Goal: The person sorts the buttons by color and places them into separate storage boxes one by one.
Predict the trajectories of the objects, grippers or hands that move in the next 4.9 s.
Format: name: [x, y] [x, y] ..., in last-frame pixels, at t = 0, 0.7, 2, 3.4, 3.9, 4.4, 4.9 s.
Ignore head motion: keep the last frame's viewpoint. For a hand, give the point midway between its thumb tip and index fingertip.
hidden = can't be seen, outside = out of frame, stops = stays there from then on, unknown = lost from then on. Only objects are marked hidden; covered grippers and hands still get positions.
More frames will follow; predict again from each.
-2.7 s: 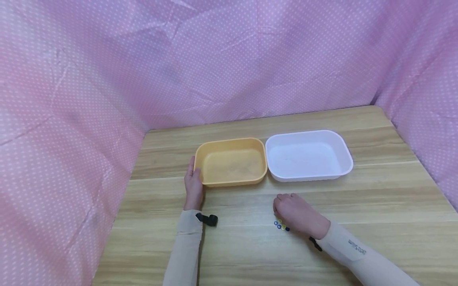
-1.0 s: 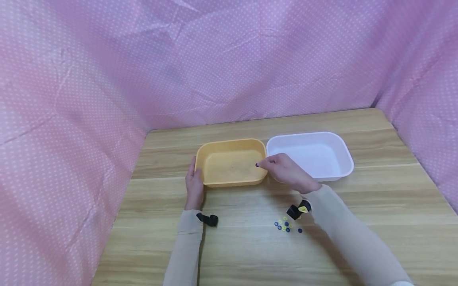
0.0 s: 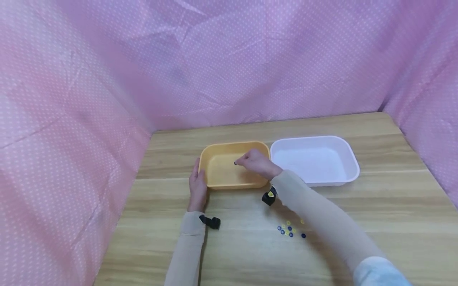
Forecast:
dark blue button: [235, 163] [238, 169] [244, 170] stops
right hand: [238, 167] [241, 171] [245, 166] [281, 228] [282, 228] [281, 227] [282, 224]

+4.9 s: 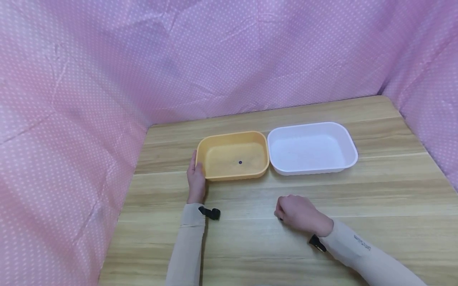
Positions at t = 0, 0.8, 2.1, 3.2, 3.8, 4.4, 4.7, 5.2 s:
dark blue button: hidden [273, 195] [261, 161] [240, 152] [234, 151] [238, 155] stops
right hand: [279, 215] [275, 197] [265, 165] [243, 157] [238, 154] [241, 155] stops

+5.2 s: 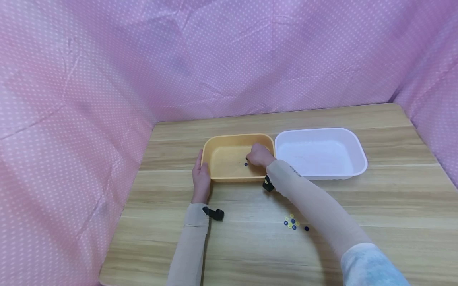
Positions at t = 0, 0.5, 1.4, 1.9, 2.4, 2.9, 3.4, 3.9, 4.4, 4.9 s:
right hand: [249, 158] [248, 157] [266, 156] [298, 203] [307, 233] [305, 232] [307, 231] [308, 231] [310, 230] [309, 228]

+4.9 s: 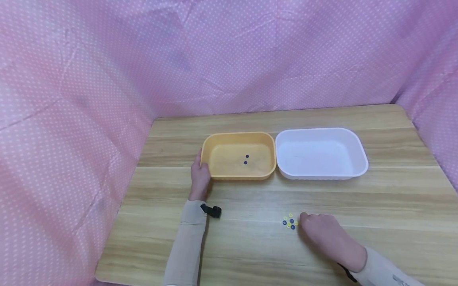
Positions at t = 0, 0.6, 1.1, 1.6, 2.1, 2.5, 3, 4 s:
dark blue button: hidden [301, 213] [295, 199] [289, 188] [280, 176] [272, 166] [255, 150] [236, 151]
right hand: [309, 228] [303, 217] [296, 201] [291, 192] [282, 180] [273, 169] [259, 154] [236, 153]

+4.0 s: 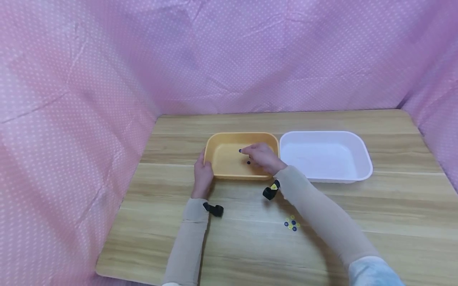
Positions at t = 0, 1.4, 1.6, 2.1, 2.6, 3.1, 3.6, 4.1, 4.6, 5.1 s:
dark blue button: [240, 150] [242, 158] [243, 158] [244, 158] stops
right hand: [240, 153] [245, 163] [246, 163] [248, 161] [249, 159] [247, 149] [277, 169] [293, 218] [292, 225] [290, 223]

